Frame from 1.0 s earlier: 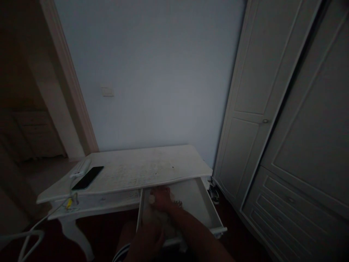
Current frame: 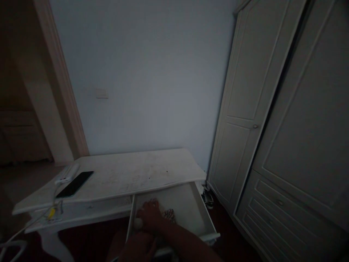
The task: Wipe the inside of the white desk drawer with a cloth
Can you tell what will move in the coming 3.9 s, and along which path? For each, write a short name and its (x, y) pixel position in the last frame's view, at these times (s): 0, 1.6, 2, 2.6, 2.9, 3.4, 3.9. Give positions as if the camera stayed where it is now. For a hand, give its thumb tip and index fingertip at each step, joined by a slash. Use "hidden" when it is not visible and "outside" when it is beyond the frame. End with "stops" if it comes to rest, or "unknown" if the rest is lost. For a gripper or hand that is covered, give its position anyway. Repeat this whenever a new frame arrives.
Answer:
beige patterned cloth: (156, 221) (155, 216) (156, 211) (178, 217) (190, 220) (174, 228) (179, 229)
right hand: (137, 230)/(137, 215) (138, 225)/(138, 209) (150, 195)/(148, 185) unknown

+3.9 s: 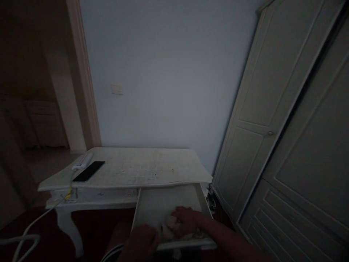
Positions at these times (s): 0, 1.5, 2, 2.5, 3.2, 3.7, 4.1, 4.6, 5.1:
beige patterned cloth: (181, 229) (156, 216) (166, 203) (174, 201) (155, 207) (181, 203) (191, 223) (169, 225) (164, 207)
right hand: (177, 240)/(170, 220) (145, 210)/(146, 201) (166, 187)/(164, 180) (177, 187)/(181, 185) (150, 193)/(147, 187) (182, 189)/(183, 186) (187, 211)/(187, 202) (153, 231)/(152, 219) (163, 193)/(162, 184)

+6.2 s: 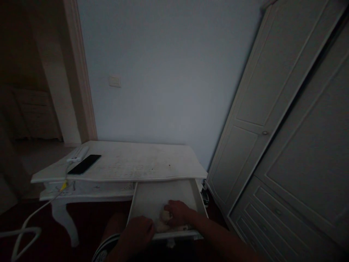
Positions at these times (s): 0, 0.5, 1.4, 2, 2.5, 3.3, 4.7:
beige patterned cloth: (172, 222) (140, 212) (160, 225) (186, 210) (181, 214) (173, 219) (168, 220)
right hand: (169, 225)/(165, 211) (136, 214)/(135, 206) (148, 228)/(141, 219) (184, 199)/(179, 195) unknown

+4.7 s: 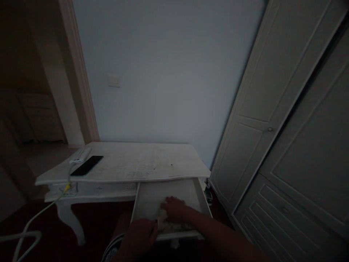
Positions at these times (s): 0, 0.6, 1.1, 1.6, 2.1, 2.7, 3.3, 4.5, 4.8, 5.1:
beige patterned cloth: (172, 221) (171, 198) (155, 205) (177, 218) (163, 200) (170, 215) (165, 203) (166, 201) (155, 206) (166, 215)
right hand: (166, 221)/(162, 209) (167, 186)/(166, 177) (142, 206)/(141, 197) (170, 217)/(165, 204) (157, 189)/(156, 181) (160, 225)/(154, 214) (160, 191)/(161, 183) (159, 192)/(158, 182) (141, 208)/(142, 196) (149, 227)/(146, 217)

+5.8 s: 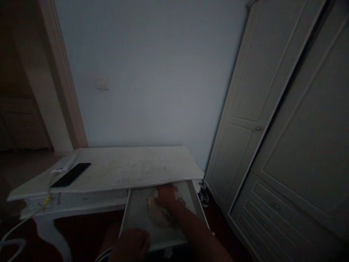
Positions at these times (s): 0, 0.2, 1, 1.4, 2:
beige patterned cloth: (162, 208) (147, 213) (153, 218) (146, 221) (176, 229)
left hand: (145, 235)/(145, 244) (145, 236)/(144, 243) (146, 235)/(147, 241) (145, 235)/(151, 232) (146, 227)/(147, 234)
right hand: (155, 199)/(156, 189) (135, 210)/(138, 197) (135, 228)/(134, 227) (132, 230)/(126, 224) (172, 236)/(166, 228)

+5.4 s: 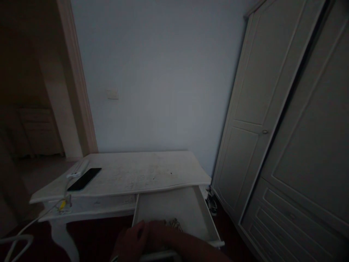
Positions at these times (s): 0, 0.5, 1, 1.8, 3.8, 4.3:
beige patterned cloth: (167, 227) (185, 229) (176, 213) (160, 220) (147, 218) (148, 221)
right hand: (139, 253)/(139, 244) (177, 225)/(175, 212) (167, 197)/(170, 191) (139, 233)/(140, 228) (149, 238)/(144, 219) (148, 209)/(146, 199)

